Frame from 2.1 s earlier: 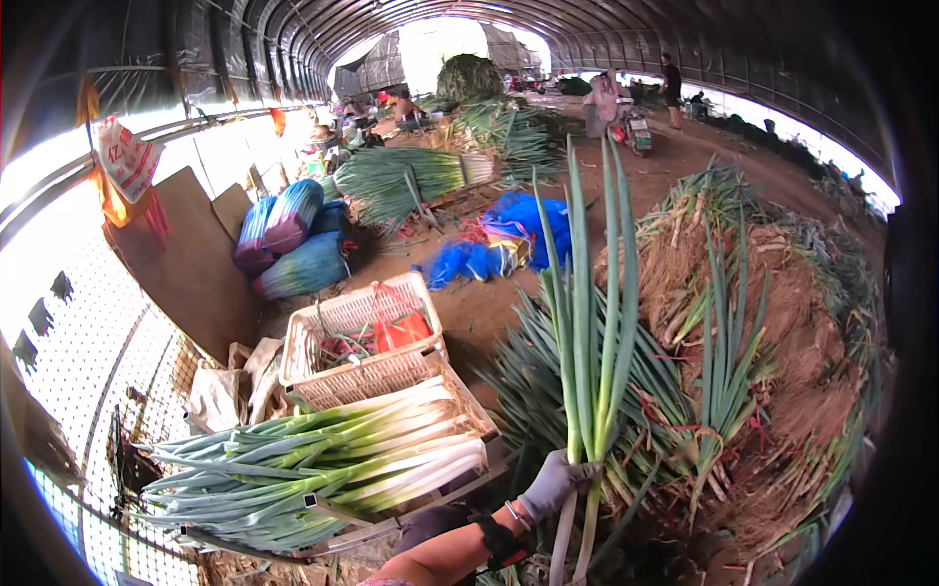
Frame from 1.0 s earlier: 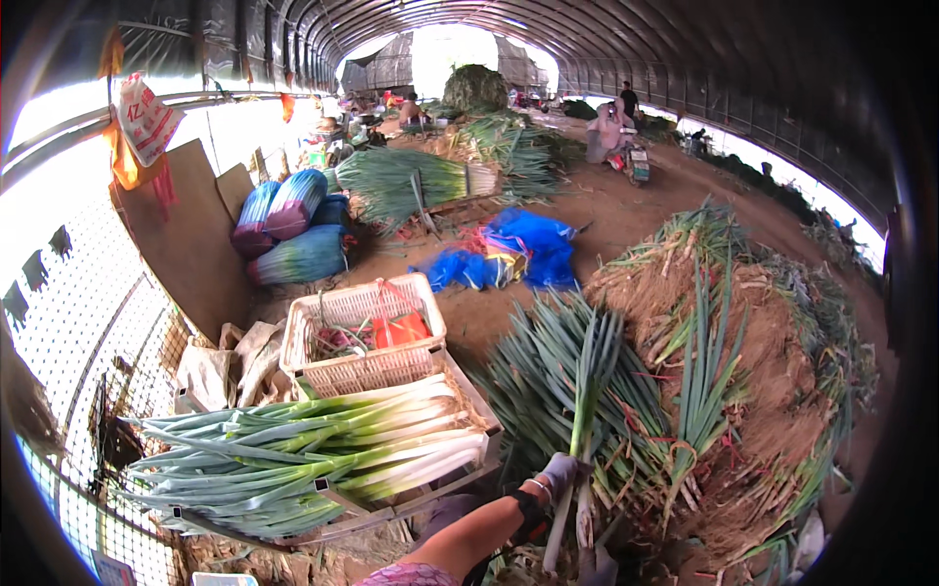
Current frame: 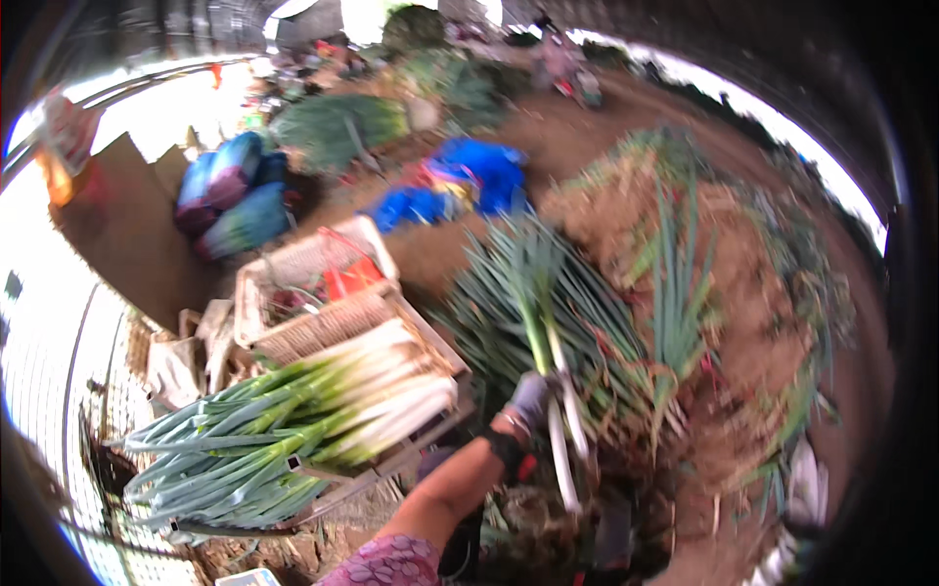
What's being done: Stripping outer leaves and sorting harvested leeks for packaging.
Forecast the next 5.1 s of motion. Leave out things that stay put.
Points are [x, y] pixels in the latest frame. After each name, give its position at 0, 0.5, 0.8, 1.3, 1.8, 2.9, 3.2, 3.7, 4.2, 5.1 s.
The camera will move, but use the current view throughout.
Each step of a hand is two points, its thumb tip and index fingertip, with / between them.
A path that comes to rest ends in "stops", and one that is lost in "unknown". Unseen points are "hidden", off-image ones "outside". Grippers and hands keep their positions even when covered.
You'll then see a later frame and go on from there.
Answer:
pair of leeks: [546, 352] [550, 372] [596, 410] [608, 462] [355, 307] [311, 423] hidden hidden hidden hidden
single large leek: [673, 330] [673, 330] [673, 330] [673, 330] [673, 330] [673, 330] [673, 330] [673, 330] [675, 327] [571, 356]
left hand: [551, 376]/[558, 377] [556, 367]/[568, 376] [613, 427]/[624, 430] [633, 485]/[659, 457] [369, 315]/[379, 305] [311, 417]/[298, 393] [230, 399]/[225, 395] [590, 461]/[603, 442] [592, 460]/[596, 443] [581, 400]/[582, 397]
right hand: [587, 486]/[585, 476] [591, 514]/[588, 501] [627, 515]/[630, 498] [733, 554]/[745, 521] [710, 514]/[705, 506] [536, 502]/[535, 495] [590, 493]/[589, 491] [647, 456]/[658, 447] [654, 443]/[662, 442] [570, 450]/[581, 435]

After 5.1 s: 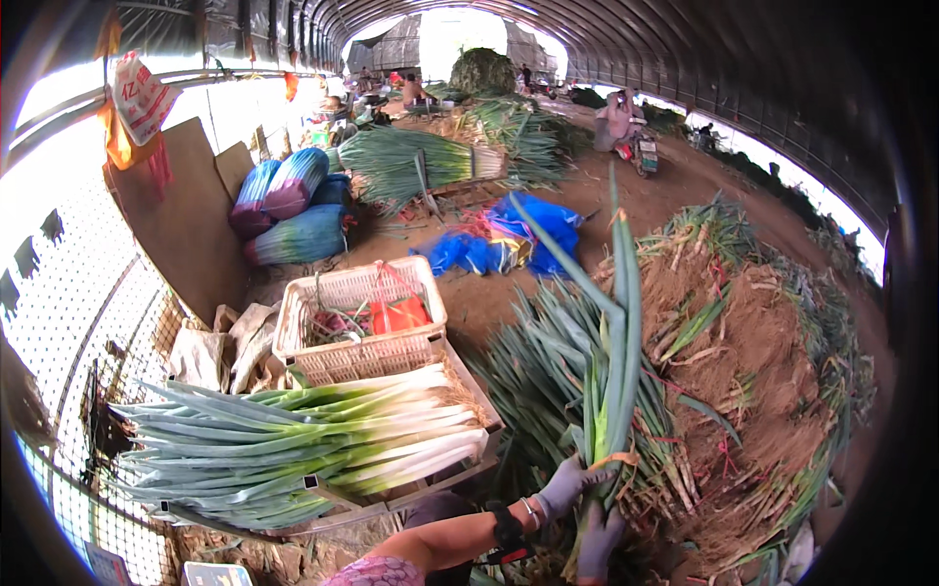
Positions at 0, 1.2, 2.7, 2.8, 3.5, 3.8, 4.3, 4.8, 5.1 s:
single large leek: [609, 425] [567, 414] [576, 420] [565, 421] [530, 384] [527, 396] [532, 396] [515, 403] [534, 408]
left hand: [603, 466]/[604, 463] [596, 459]/[600, 457] [590, 463]/[593, 454] [584, 457]/[587, 452] [552, 431]/[549, 422] [552, 434]/[548, 426] [554, 436]/[551, 428] [561, 450]/[553, 457] [569, 456]/[567, 466]
right hand: [582, 512]/[595, 499] [567, 535]/[590, 525] [568, 518]/[572, 508] [566, 524]/[563, 525] [562, 579]/[575, 571] [563, 556]/[587, 539] [518, 560]/[534, 541] [502, 564]/[509, 560] [539, 521]/[545, 521]

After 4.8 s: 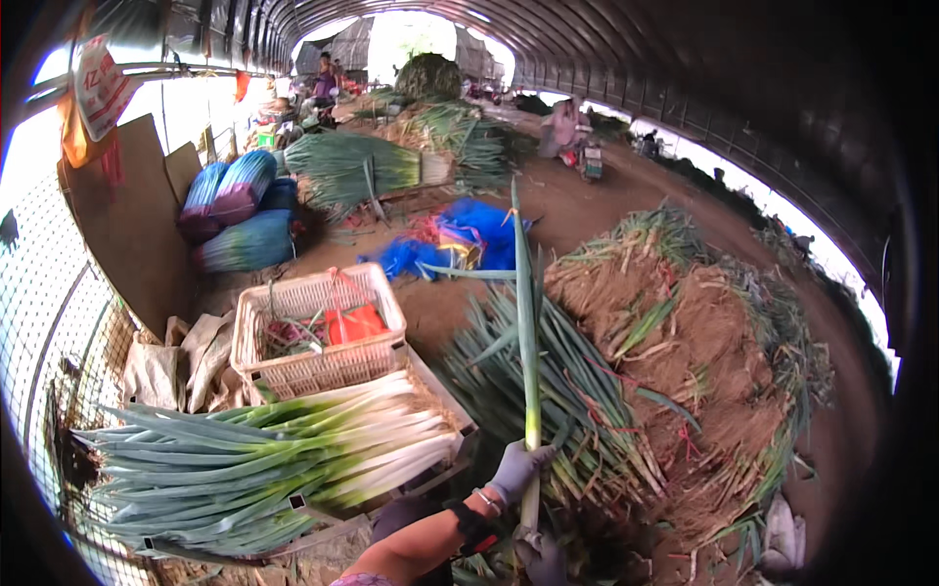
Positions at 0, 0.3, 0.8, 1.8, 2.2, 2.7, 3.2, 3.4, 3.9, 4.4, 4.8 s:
single large leek: [531, 403] [544, 403] [519, 389] [550, 399] [543, 395] [552, 397] [546, 396] [537, 393] [538, 397] [537, 411] [581, 437]
left hand: [555, 446]/[547, 454] [561, 452]/[559, 461] [556, 428]/[551, 434] [558, 427]/[563, 426] [560, 439]/[560, 431] [560, 430]/[558, 428] [580, 457]/[573, 469] [576, 453]/[570, 464] [571, 448]/[568, 460] [566, 449]/[564, 459] [607, 458]/[611, 468]
right hand: [513, 559]/[518, 555] [541, 515]/[544, 514] [576, 580]/outside [568, 481]/[585, 467] [561, 467]/[572, 457] [583, 546]/[597, 528] [555, 544]/[565, 547] [559, 576]/[567, 578] outside outside/[680, 584] unknown

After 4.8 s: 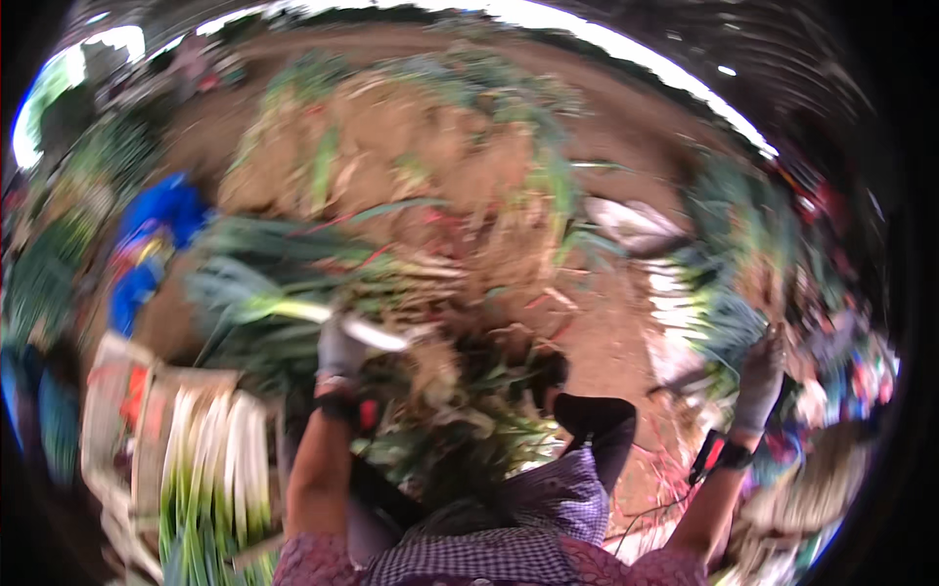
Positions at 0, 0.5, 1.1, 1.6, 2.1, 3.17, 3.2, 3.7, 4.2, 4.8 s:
single large leek: [291, 309] [275, 345] [272, 316] [374, 358] [348, 359] hidden hidden hidden hidden hidden
left hand: [328, 301]/[343, 304] [339, 331]/[349, 333] [328, 308]/[337, 313] [434, 356]/[406, 312] [366, 374]/[371, 341] [362, 383]/[361, 371] [390, 379]/[390, 366] [706, 350]/[698, 346] [790, 347]/[783, 345] unknown
right hand: [748, 354]/[753, 330] [417, 415]/[408, 408] [495, 379]/[483, 362] [446, 339]/[440, 320] [615, 265]/[596, 228] [539, 328]/[526, 334] [560, 328]/[547, 334] [781, 439]/[774, 442] [847, 464]/[841, 464] unknown

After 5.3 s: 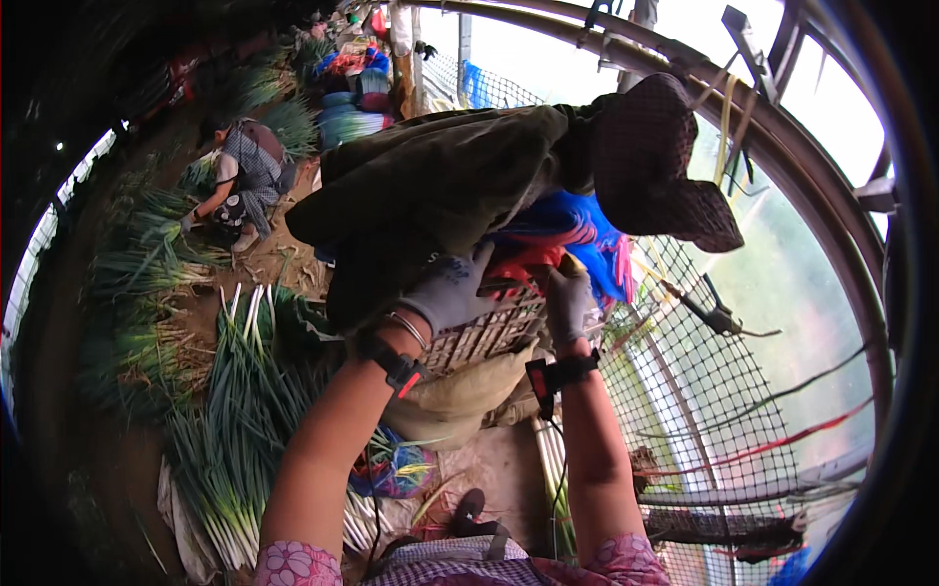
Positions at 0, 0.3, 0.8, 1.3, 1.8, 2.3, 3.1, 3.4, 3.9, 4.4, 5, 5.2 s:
bundle of red plastic twine: [524, 267] [522, 232] [786, 443] outside outside hidden hidden hidden hidden hidden hidden hidden
left hand: [483, 299]/[474, 244] [473, 276]/[472, 214] [476, 272]/[462, 247] outside unknown
right hand: [525, 261]/[533, 250] [554, 215]/[549, 206] unknown

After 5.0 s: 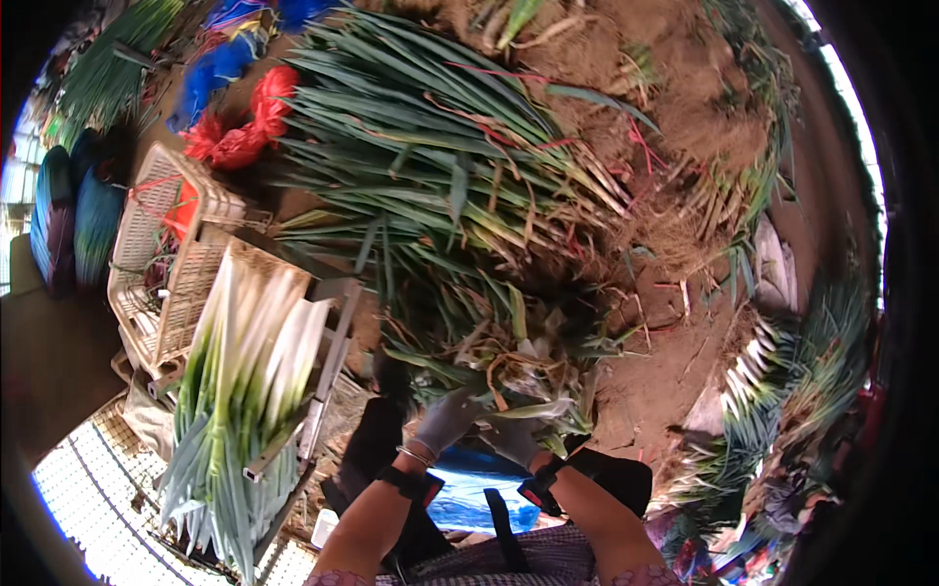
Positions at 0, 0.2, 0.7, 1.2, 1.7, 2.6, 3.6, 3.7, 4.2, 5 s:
single large leek: [220, 410] [220, 410] [220, 410] [213, 421] [201, 463] [238, 441] [258, 460] [257, 459] [258, 445] hidden
left hand: [474, 402]/[474, 388] [520, 375]/[520, 362] [444, 401]/[440, 378] [223, 419]/[213, 415] [212, 477]/[197, 468] [250, 453]/[236, 435] [261, 484]/[249, 481] [262, 497]/[243, 489] [263, 519]/[237, 506] [284, 380]/[273, 371]
right hand: [474, 429]/[472, 418] [507, 419]/[504, 409] [505, 437]/[498, 423] [530, 443]/[522, 428] [463, 387]/[453, 372] [290, 360]/[267, 351] [313, 356]/[285, 347] [313, 353]/[286, 344] [327, 356]/[300, 343] [520, 417]/[523, 398]

